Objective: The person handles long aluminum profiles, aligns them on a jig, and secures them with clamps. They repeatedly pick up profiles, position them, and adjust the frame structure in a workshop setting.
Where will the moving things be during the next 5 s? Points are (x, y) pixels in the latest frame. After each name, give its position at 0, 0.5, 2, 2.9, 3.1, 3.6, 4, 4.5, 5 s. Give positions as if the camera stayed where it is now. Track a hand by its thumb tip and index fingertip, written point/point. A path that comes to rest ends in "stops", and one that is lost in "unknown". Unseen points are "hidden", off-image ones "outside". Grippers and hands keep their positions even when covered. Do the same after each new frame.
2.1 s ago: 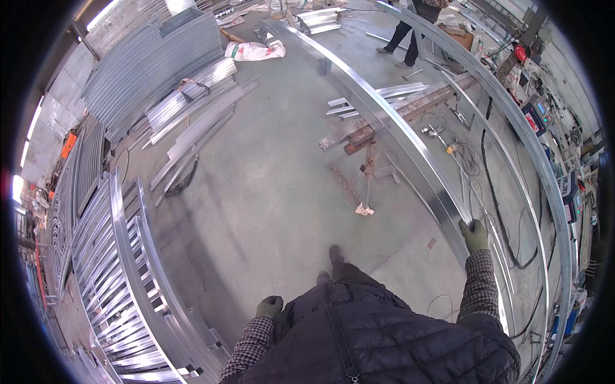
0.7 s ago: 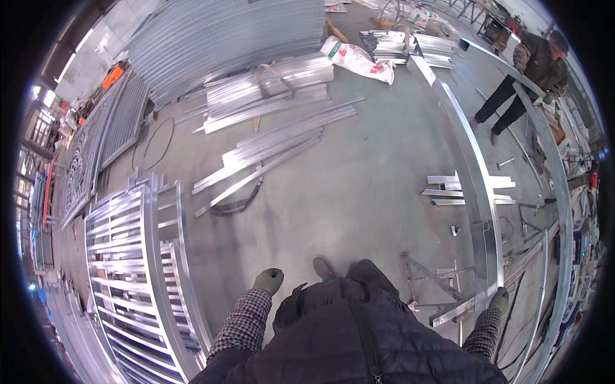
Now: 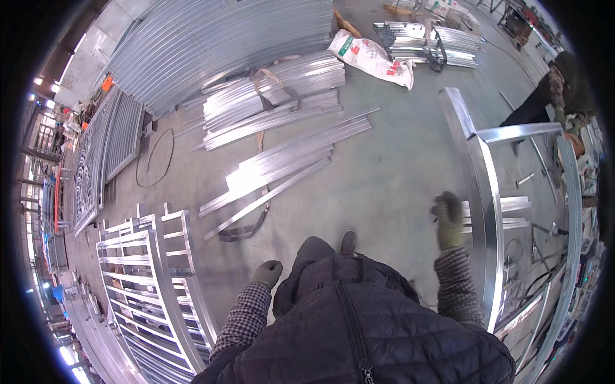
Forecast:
square aluminum tube: hidden hidden hidden hidden hidden (310, 90) (326, 91) (337, 61) (308, 85)
square aluminum tube: hidden hidden hidden hidden hidden (311, 94) (328, 96) (340, 66) (315, 93)
left hand: (280, 266)/(278, 266) (280, 220)/(281, 226) (328, 120)/(331, 129) (437, 109)/(444, 113) (438, 110)/(444, 115) (441, 117)/(447, 120) (403, 106)/(407, 110) (365, 40)/(371, 47) (329, 49)/(329, 52)
right hand: (442, 208)/(444, 199) (398, 168)/(400, 169) (359, 63)/(363, 67) (347, 76)/(349, 78) (352, 77)/(356, 81) (355, 77)/(349, 70) (393, 65)/(390, 66) (434, 19)/(430, 21) (379, 16)/(368, 21)

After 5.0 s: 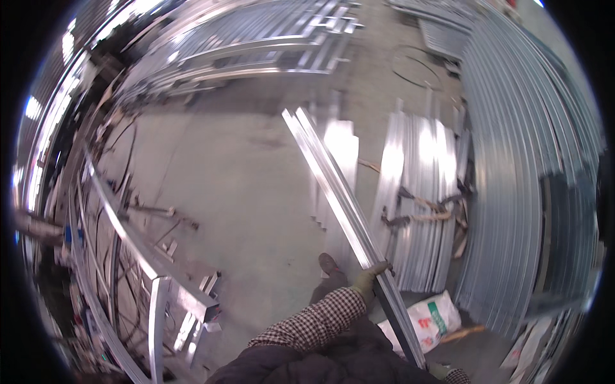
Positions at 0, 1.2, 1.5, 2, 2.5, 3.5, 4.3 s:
square aluminum tube: (357, 216) (141, 315) (135, 338) (140, 343) (141, 337) (141, 321) (141, 321)
square aluminum tube: (346, 221) (175, 324) (188, 346) (189, 347) (187, 342) (187, 325) (176, 323)
left hand: (386, 266)/(390, 267) (163, 302)/(165, 293) (178, 319)/(181, 317) (174, 318)/(182, 314) (174, 315)/(183, 312) (174, 312)/(185, 308) (168, 307)/(175, 305)
right hand: (414, 370)/(426, 354) (215, 212)/(228, 205) (156, 265)/(170, 260) (151, 316)/(164, 311) (153, 316)/(166, 313) (143, 268)/(141, 264) (145, 263)/(144, 263)

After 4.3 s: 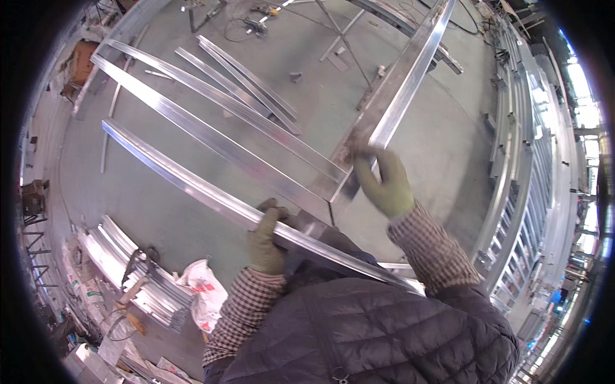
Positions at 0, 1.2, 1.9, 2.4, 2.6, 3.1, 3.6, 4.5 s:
square aluminum tube: (245, 214) (403, 84) (434, 80) (483, 84) (483, 75) (493, 50) (488, 29) (485, 9)
left hand: (274, 211)/(274, 201) (271, 167)/(270, 143) (436, 77)/(433, 72) (481, 83)/(475, 88) (483, 73)/(479, 78) (492, 47)/(490, 52) (483, 23)/(481, 27) (481, 4)/(479, 7)
right hand: (358, 168)/(356, 153) (436, 206)/(434, 198) (465, 154)/(460, 150) (500, 107)/(494, 106) (499, 93)/(493, 92) (507, 65)/(503, 67) (503, 44)/(499, 44) (496, 19)/(494, 20)

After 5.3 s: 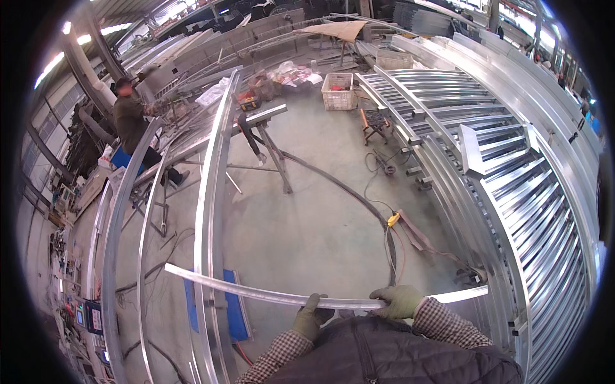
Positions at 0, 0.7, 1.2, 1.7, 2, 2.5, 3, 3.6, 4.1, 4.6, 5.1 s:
square aluminum tube: (332, 303) (309, 179) (270, 124) (267, 93) (261, 84) (243, 81) (220, 74) (201, 91) (199, 94) stops
left hand: (315, 295)/(326, 298) (296, 185)/(306, 191) (280, 130)/(286, 137) (278, 95)/(283, 101) (279, 85)/(282, 92) (261, 80)/(263, 86) (234, 80)/(227, 87) (244, 99)/(233, 101) stops
right hand: (374, 315)/(374, 297) (345, 180)/(342, 178) (350, 123)/(351, 126) (342, 99)/(345, 102) (332, 83)/(332, 86) (301, 72)/(302, 76) (258, 71)/(258, 75) (218, 87)/(219, 93) (219, 91)/(220, 96) stops

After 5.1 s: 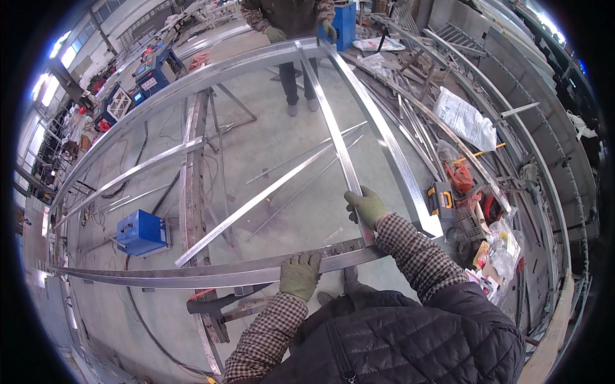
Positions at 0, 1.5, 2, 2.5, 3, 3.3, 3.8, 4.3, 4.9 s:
square aluminum tube: (336, 136) (352, 175) (348, 162) (348, 151) stops
left hand: (318, 274)/(316, 253) (308, 282)/(311, 268) (314, 282)/(314, 259) (316, 275)/(311, 247) (308, 274)/(301, 248) (315, 275)/(305, 247) (419, 209)/(388, 200) (415, 206)/(390, 205) (416, 206)/(389, 209)
right hand: (346, 194)/(349, 192) (358, 222)/(366, 218) (366, 220)/(374, 210) (440, 240)/(441, 232) (417, 248)/(416, 239) (416, 247)/(413, 238) (415, 246)/(412, 235) (414, 246)/(412, 239) (413, 247)/(413, 240)

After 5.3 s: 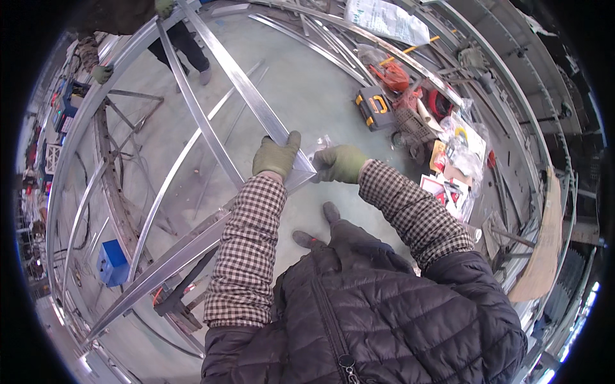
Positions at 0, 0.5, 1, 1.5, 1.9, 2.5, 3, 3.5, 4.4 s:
thin metal rod: (218, 106) (218, 106) (218, 106) (218, 106) (218, 106) (218, 106) (218, 106) (233, 92) outside
left hand: (296, 134)/(271, 144) (312, 165)/(265, 159) (322, 169)/(277, 158) (315, 178)/(281, 166) (313, 196)/(267, 177) (206, 47)/(183, 55) (196, 61)/(175, 71) (197, 64)/(180, 70) (266, 23)/(251, 27)
right hand: (314, 181)/(316, 173) (316, 185)/(312, 180) (331, 175)/(319, 171) (326, 182)/(315, 182) (345, 116)/(339, 119) (325, 82)/(327, 86) (281, 83)/(281, 84) (269, 88)/(268, 90) (312, 7)/(313, 5)

